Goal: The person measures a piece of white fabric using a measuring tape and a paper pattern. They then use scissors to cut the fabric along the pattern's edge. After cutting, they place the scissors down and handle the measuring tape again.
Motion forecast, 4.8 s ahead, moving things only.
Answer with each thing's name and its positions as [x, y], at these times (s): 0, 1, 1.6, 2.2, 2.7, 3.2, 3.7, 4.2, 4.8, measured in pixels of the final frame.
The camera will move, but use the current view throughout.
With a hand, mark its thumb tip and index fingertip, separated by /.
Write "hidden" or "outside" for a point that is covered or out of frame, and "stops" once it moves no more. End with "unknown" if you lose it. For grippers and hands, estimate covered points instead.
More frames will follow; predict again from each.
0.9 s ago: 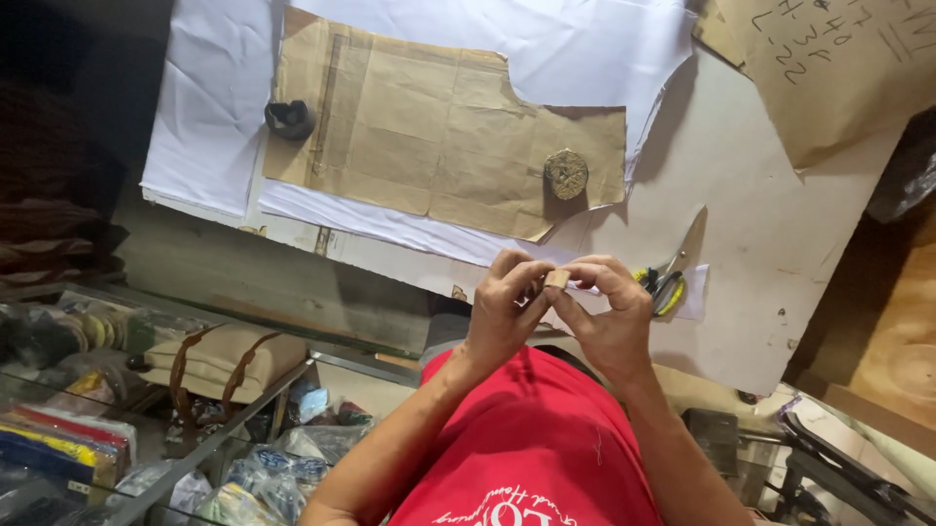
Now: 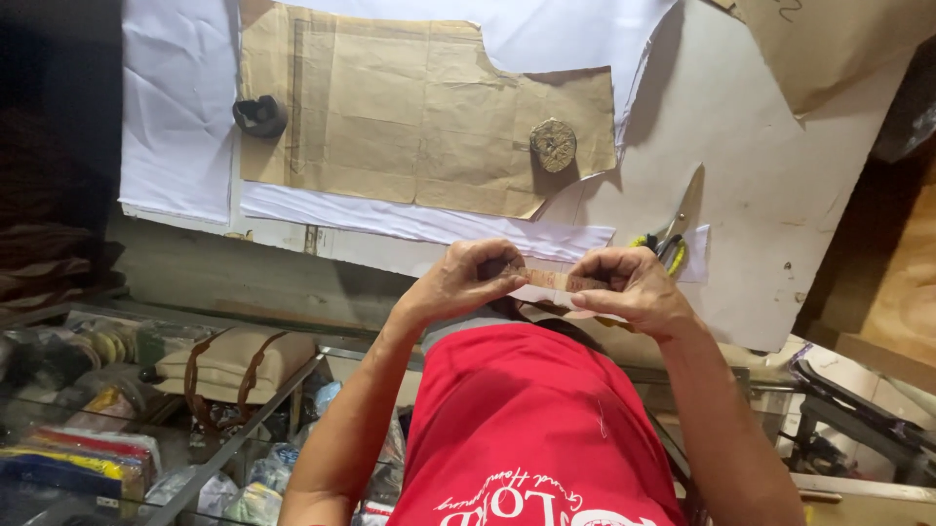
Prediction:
orange measuring tape: [547, 278] [455, 185] [462, 136] stops
left hand: [526, 279]/[523, 269] [405, 132]/[397, 130] [457, 50]/[454, 55] [462, 44]/[460, 49] [469, 46]/[458, 48] [471, 49]/[468, 45] [466, 46]/[468, 44] [468, 40]/[465, 33] [466, 43]/[460, 46]
right hand: [569, 302]/[571, 287] [506, 234]/[505, 239] [461, 205]/[457, 215] [458, 200]/[451, 214] [457, 199]/[448, 213] [452, 201]/[447, 212] [453, 204]/[448, 214] [458, 204]/[456, 222] [452, 203]/[447, 215]

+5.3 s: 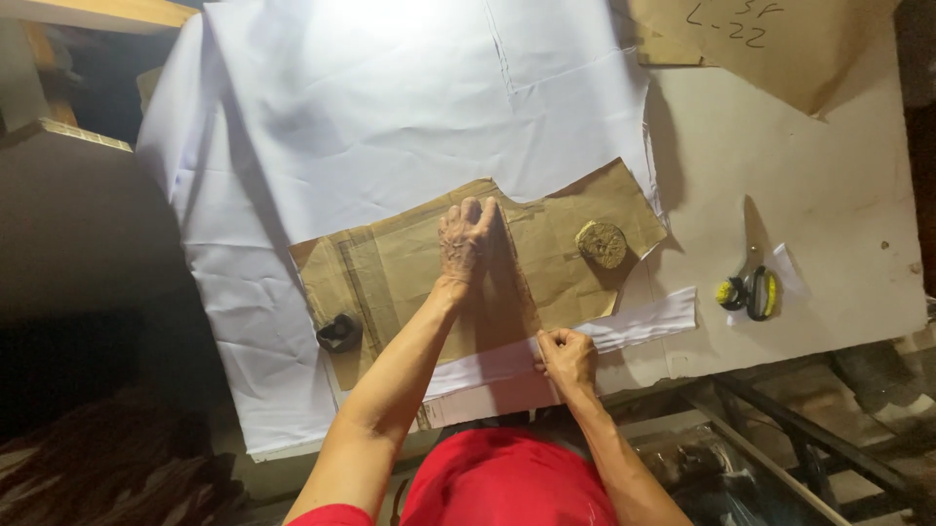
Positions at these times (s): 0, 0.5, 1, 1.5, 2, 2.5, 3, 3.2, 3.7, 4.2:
orange measuring tape: [519, 273] [518, 272] [517, 272] [520, 269] [522, 285] [534, 305] [566, 393] [578, 406] [556, 392] [558, 392]
left hand: [485, 227]/[490, 201] [492, 234]/[489, 198] [496, 363]/[502, 344] [480, 369]/[488, 354] [491, 394]/[499, 380] [516, 386]/[519, 355] [572, 396]/[574, 391] [561, 378]/[566, 372] [495, 327]/[500, 315] [490, 327]/[502, 316]
right hand: [536, 336]/[534, 346] [536, 338]/[535, 346] [533, 343]/[533, 349] [535, 343]/[535, 350] [541, 344]/[538, 348] [561, 366]/[558, 372] [580, 409]/[584, 424] [584, 422]/[587, 439] [610, 449]/[607, 462] [616, 457]/[614, 464]

